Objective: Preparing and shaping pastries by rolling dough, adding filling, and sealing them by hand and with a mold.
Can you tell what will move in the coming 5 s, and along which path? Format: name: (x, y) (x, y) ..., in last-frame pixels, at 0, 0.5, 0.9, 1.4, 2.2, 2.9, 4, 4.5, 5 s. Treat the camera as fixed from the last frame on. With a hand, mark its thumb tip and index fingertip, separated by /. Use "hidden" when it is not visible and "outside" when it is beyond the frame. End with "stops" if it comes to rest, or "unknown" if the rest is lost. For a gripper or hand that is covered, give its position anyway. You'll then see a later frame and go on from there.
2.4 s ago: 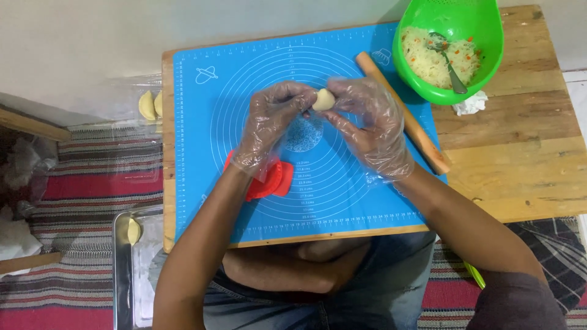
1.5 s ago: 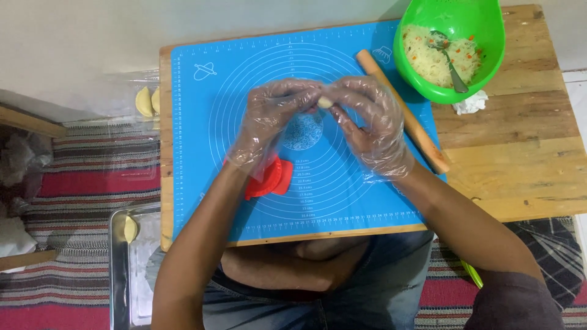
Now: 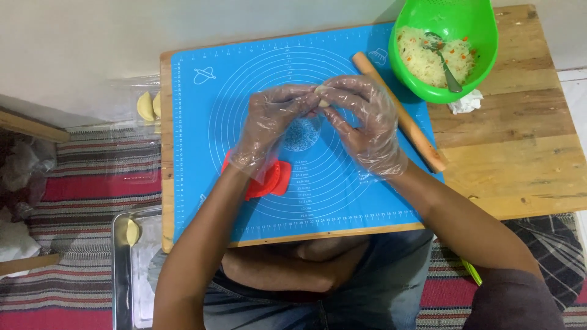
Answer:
small piece of pale dough: (323, 97) (322, 100) (325, 103) (322, 100) (325, 102) (315, 97) (317, 115) (307, 122) (302, 132)
left hand: (315, 101)/(316, 90) (312, 101)/(312, 90) (313, 104)/(316, 94) (312, 98)/(317, 93) (318, 107)/(320, 94) (322, 110)/(317, 79) (322, 112)/(319, 89) (282, 77)/(271, 64) (252, 69)/(244, 59)
right hand: (324, 110)/(323, 93) (320, 115)/(325, 84) (325, 109)/(325, 93) (321, 113)/(328, 91) (326, 108)/(327, 90) (322, 115)/(324, 90) (306, 129)/(314, 102) (303, 136)/(302, 114) (301, 138)/(297, 131)

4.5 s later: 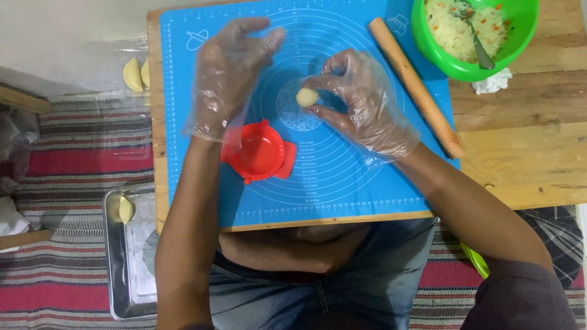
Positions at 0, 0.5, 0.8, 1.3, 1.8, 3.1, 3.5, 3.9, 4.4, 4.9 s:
small piece of pale dough: (307, 96) (299, 107) (306, 107) stops
wooden rolling pin: (416, 88) (416, 88) (416, 88) (417, 87) (386, 87) (318, 101) (320, 109) (322, 122) (324, 115) (317, 93)
red plastic dumpling mold: (258, 151) (258, 151) (258, 151) (239, 140) (198, 116) (192, 114) stops
left hand: (282, 41)/(269, 25) (246, 31)/(237, 19) (259, 77)/(250, 74) (226, 116)/(246, 110) (181, 62)/(200, 59) (304, 73)/(282, 33) (304, 80)/(288, 34) (303, 108)/(289, 66) (304, 99)/(279, 60) (308, 63)/(282, 20)
right hand: (305, 111)/(304, 86) (302, 114)/(298, 106) (313, 97)/(314, 91) (398, 68)/(414, 56) (377, 71)/(378, 54) (331, 109)/(319, 86) (325, 116)/(321, 93) (336, 128)/(318, 125) (332, 106)/(325, 88) (322, 62)/(325, 30)

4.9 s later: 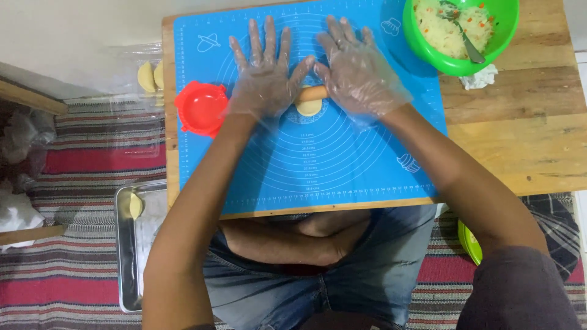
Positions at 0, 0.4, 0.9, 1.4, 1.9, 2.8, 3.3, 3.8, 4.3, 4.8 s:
small piece of pale dough: (309, 105) (309, 105) (309, 105) (309, 105) (309, 105) (309, 105) (309, 105) (305, 118) (304, 95) (310, 110)
wooden rolling pin: (316, 93) (313, 81) (310, 74) (315, 94) (317, 114) (319, 107) (319, 97) (329, 123) (345, 124) (343, 118)
left hand: (308, 66)/(285, 28) (303, 38)/(280, 3) (303, 32)/(280, 4) (302, 76)/(279, 43) (315, 112)/(279, 70) (305, 90)/(285, 56) (298, 76)/(303, 50) (309, 126)/(310, 110) (302, 83)/(298, 87) (290, 109)/(286, 102)
right hand: (320, 64)/(324, 36) (313, 42)/(321, 15) (310, 36)/(316, 16) (306, 78)/(315, 44) (306, 114)/(318, 73) (315, 96)/(324, 63) (315, 79)/(325, 46) (333, 129)/(321, 109) (356, 118)/(345, 114) (348, 118)/(340, 106)

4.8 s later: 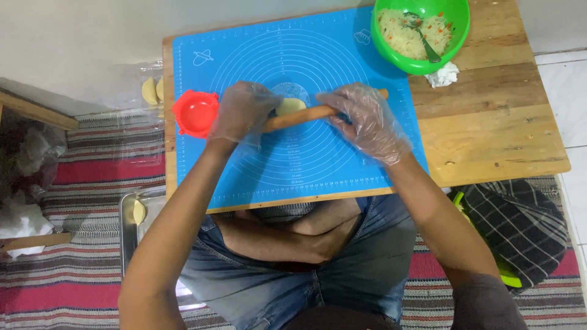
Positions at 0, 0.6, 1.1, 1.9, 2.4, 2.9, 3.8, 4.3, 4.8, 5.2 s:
wooden rolling pin: (321, 112) (307, 106) (308, 108) (308, 114) (307, 106) (303, 89) (302, 103) (302, 91) (309, 103) (312, 108)
left hand: (278, 109)/(274, 104) (293, 72)/(282, 58) (296, 82)/(284, 51) (298, 92)/(281, 62) (300, 84)/(278, 60) (305, 51)/(284, 16) (294, 80)/(277, 51) (295, 98)/(287, 86) (295, 93)/(294, 94) (289, 91)/(289, 98)
right hand: (326, 112)/(318, 102) (312, 110)/(309, 97) (317, 116)/(307, 106) (322, 117)/(312, 108) (314, 86)/(312, 72) (307, 59)/(315, 36) (299, 88)/(309, 65) (314, 95)/(313, 87) (314, 95)/(306, 91) (318, 97)/(315, 99)

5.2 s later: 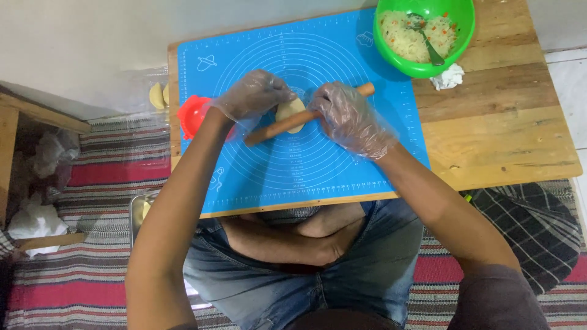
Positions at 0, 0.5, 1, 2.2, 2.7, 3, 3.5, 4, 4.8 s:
wooden rolling pin: (310, 114) (365, 80) (330, 94) (311, 104) (314, 113) (311, 121) (311, 126) (305, 111) (303, 81)
left hand: (289, 96)/(289, 102) (290, 87)/(286, 98) (272, 103)/(263, 107) (298, 77)/(283, 46) (301, 97)/(288, 61) (300, 110)/(287, 74) (290, 109)/(278, 82) (299, 96)/(283, 66) (290, 36)/(277, 8)
right hand: (317, 102)/(313, 105) (364, 89)/(365, 73) (333, 96)/(333, 79) (324, 111)/(315, 100) (346, 139)/(318, 118) (342, 148)/(319, 129) (331, 125)/(313, 121) (302, 100)/(312, 90) (302, 43)/(312, 24)

